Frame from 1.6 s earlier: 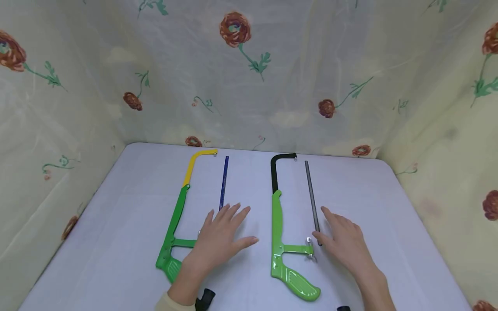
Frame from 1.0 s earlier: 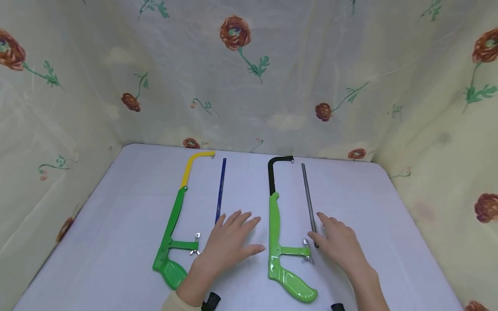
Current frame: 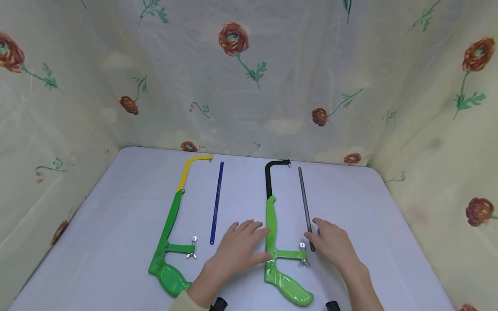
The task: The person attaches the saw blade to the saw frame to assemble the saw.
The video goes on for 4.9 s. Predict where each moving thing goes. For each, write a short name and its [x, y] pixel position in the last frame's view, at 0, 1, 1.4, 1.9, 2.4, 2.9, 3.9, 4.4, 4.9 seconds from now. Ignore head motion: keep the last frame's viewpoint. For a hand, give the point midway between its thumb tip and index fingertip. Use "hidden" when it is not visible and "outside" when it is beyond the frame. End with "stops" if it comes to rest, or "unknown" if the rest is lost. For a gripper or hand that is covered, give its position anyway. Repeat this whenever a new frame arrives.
right hand: [316, 223] [315, 226] [315, 229] [316, 229] [316, 229] [317, 229] [321, 234] stops

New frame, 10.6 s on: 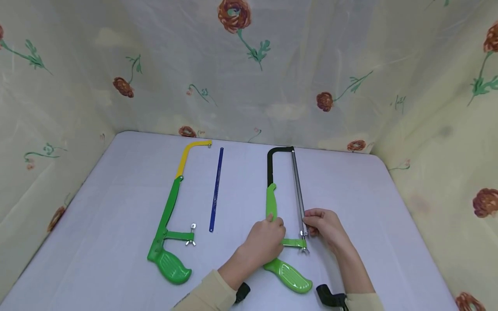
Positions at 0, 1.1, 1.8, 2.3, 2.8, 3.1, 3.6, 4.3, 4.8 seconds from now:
right hand: [308, 212] [307, 214] [306, 213] [306, 213] [306, 214] [306, 214] [307, 216] [309, 224] [311, 229]

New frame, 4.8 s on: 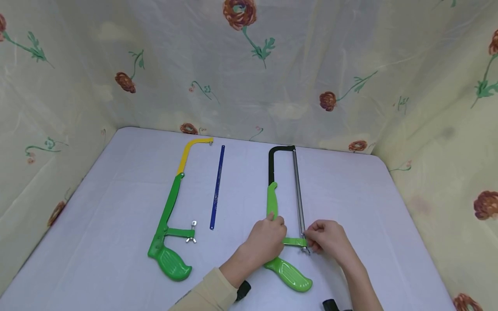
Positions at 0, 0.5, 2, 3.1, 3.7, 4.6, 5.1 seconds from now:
right hand: [311, 229] [311, 235] [312, 244] [309, 244] stops

